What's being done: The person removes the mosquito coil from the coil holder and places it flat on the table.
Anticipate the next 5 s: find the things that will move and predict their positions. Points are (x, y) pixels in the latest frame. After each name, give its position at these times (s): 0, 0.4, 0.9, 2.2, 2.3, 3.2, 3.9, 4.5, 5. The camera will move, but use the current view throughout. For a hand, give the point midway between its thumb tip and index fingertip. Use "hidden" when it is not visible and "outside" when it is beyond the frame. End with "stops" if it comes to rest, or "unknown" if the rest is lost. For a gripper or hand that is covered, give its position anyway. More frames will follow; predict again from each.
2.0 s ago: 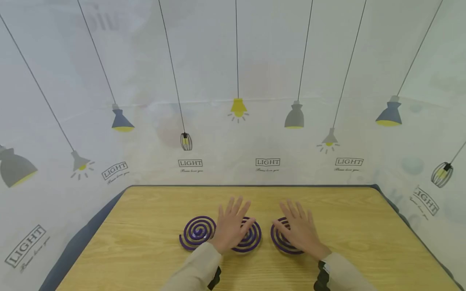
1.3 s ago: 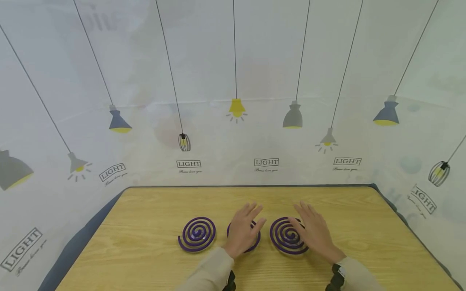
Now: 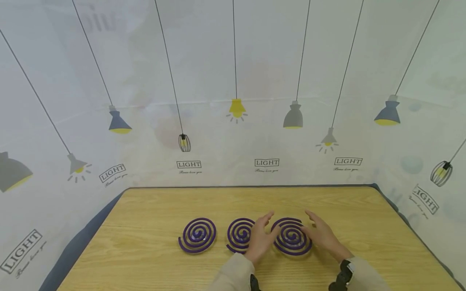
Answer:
left hand: (275, 214) (278, 218) (277, 220) (276, 224) (276, 225) (277, 226) (278, 225) (277, 222) (276, 219)
right hand: (301, 215) (302, 217) (302, 220) (301, 224) (301, 224) (302, 224) (303, 223) (303, 220) (302, 217)

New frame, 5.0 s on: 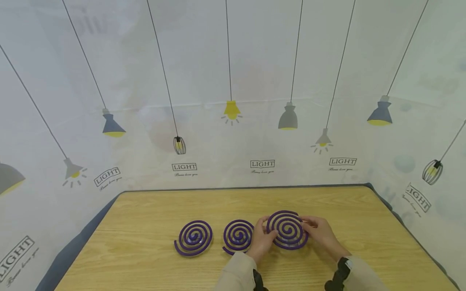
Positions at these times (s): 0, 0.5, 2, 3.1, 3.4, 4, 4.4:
purple spiral mosquito coil: (287, 230) (285, 224) (281, 212) (279, 213) (278, 213) (280, 215) (281, 217)
left hand: (272, 220) (270, 214) (265, 206) (263, 212) (263, 212) (265, 212) (267, 214)
right hand: (298, 217) (296, 213) (293, 204) (291, 207) (291, 207) (292, 210) (294, 211)

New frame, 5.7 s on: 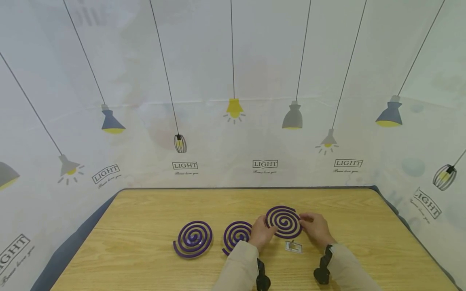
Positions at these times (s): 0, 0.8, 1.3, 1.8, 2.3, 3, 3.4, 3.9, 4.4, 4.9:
left hand: (271, 218) (267, 212) (267, 208) (264, 208) (258, 211) (236, 214) (231, 215) (230, 217) (232, 223) (232, 224)
right hand: (298, 215) (300, 212) (295, 207) (288, 208) (272, 218) (259, 225) (258, 225) (255, 224) stops

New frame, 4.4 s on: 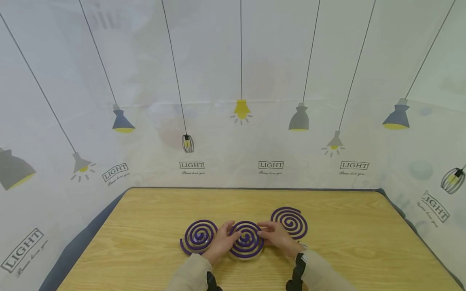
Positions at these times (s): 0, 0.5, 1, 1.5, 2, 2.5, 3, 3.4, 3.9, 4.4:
purple spiral mosquito coil: (247, 239) (247, 239) (247, 239) (248, 239) (248, 237) (248, 236) (249, 233) (248, 230) (248, 226) (247, 222)
left hand: (238, 222) (238, 223) (238, 223) (239, 223) (239, 222) (239, 220) (241, 216) (240, 213) (237, 212) (235, 210)
right hand: (257, 225) (257, 225) (257, 225) (259, 226) (259, 224) (260, 223) (261, 221) (261, 217) (260, 212) (259, 209)

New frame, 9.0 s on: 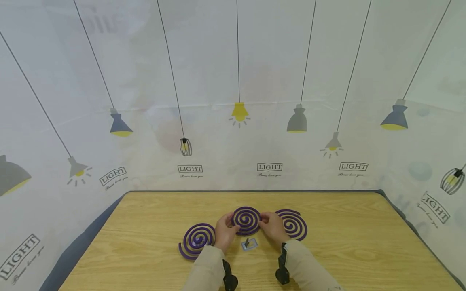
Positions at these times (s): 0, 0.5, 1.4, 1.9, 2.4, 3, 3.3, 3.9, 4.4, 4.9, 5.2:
left hand: (237, 215) (237, 215) (236, 209) (231, 212) (223, 211) (207, 215) (200, 215) (191, 219) (188, 224) stops
right hand: (259, 215) (259, 215) (257, 212) (252, 215) (239, 218) (228, 221) (222, 224) (221, 227) (217, 228) stops

